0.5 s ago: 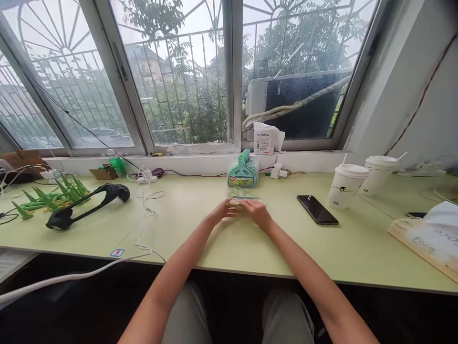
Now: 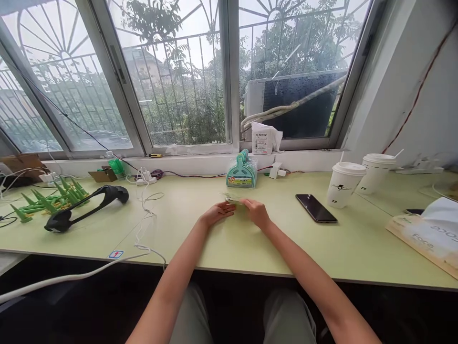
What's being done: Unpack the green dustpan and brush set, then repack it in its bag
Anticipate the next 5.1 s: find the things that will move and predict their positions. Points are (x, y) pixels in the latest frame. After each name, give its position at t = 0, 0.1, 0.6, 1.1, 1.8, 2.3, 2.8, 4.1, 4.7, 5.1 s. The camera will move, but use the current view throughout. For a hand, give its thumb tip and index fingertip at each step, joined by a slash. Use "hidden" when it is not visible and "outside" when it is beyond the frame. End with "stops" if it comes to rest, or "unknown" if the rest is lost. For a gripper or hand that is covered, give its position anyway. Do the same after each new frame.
yellow-green printed label card: (226, 202) (229, 205) (233, 204) (232, 205) (234, 205) (238, 202) (236, 203) (237, 202) (237, 202) (241, 201)
left hand: (225, 214)/(233, 203) (226, 211)/(232, 203) (226, 204)/(231, 200) (226, 197)/(232, 194) unknown
right hand: (248, 205)/(237, 201) (243, 209)/(230, 205) (242, 208)/(232, 207) (240, 211)/(232, 210) (240, 210)/(234, 210) (243, 208)/(237, 207) (246, 204)/(240, 203) (247, 204)/(240, 202) (247, 204)/(240, 204) (245, 208)/(237, 207)

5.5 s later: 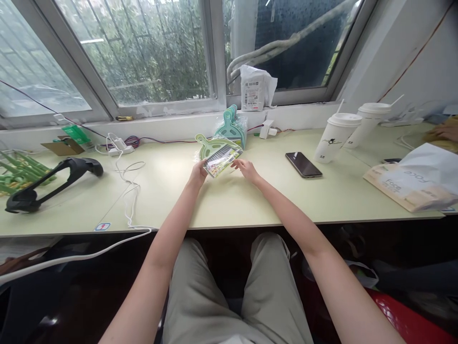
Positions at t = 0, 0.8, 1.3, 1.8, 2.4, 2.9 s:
light green dustpan: (218, 155) (236, 151) (229, 156) (218, 165) (219, 158) (220, 177)
green brush with grey bristles: (218, 155) (234, 153) (227, 157) (221, 163) (246, 156) (265, 175)
clear plastic bag: (214, 151) (169, 156) (168, 166) stops
yellow-green printed label card: (223, 162) (244, 159) (235, 164) (283, 156) stops
left hand: (206, 159)/(208, 156) (171, 167)/(166, 165) (218, 160)/(217, 159) (208, 158)/(211, 161) (205, 156)/(208, 155) (207, 168)/(205, 170)
right hand: (232, 160)/(231, 167) (247, 160)/(252, 155) (238, 162)/(241, 159) (264, 149)/(257, 155) (246, 147)/(244, 149) (256, 170)/(262, 167)

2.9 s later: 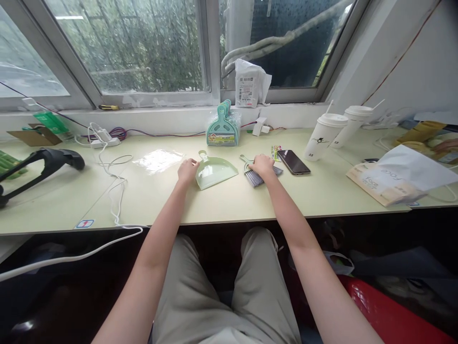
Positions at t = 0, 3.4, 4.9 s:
green brush with grey bristles: (257, 172) (214, 169) (214, 169)
yellow-green printed label card: (276, 153) hidden (245, 163)
left hand: (199, 163)/(198, 166) (188, 164)/(187, 154) (204, 164)/(203, 162)
right hand: (249, 167)/(254, 163) (229, 182)/(221, 148) (248, 170)/(249, 157)

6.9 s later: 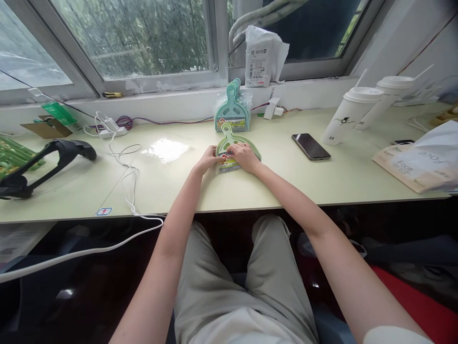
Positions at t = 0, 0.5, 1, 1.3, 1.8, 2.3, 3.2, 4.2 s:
light green dustpan: (235, 150) (227, 129) (230, 130) (232, 132) (230, 146) (233, 148) (231, 133) (236, 129)
green brush with grey bristles: (233, 147) (227, 130) (230, 131) (232, 133) (230, 146) (233, 148) (231, 133) (235, 130)
clear plastic bag: (166, 150) (166, 150) (166, 150) (166, 150) (189, 145) (197, 141) (218, 119) (233, 127)
yellow-green printed label card: (230, 162) (230, 141) (234, 141) (236, 142) (236, 149) (239, 152) (236, 142) (239, 142)
left hand: (226, 160)/(221, 150) (222, 145)/(215, 138) (224, 145)/(216, 136) (195, 140)/(189, 135) (205, 154)/(202, 151) (198, 145)/(200, 144) (208, 133)/(215, 133) (232, 149)/(229, 141)
right hand: (228, 156)/(227, 153) (240, 135)/(246, 130) (234, 140)/(235, 141) (236, 140)/(237, 140) (238, 148)/(237, 146) (240, 151)/(238, 148) (236, 140)/(238, 140) (239, 141)/(240, 138)

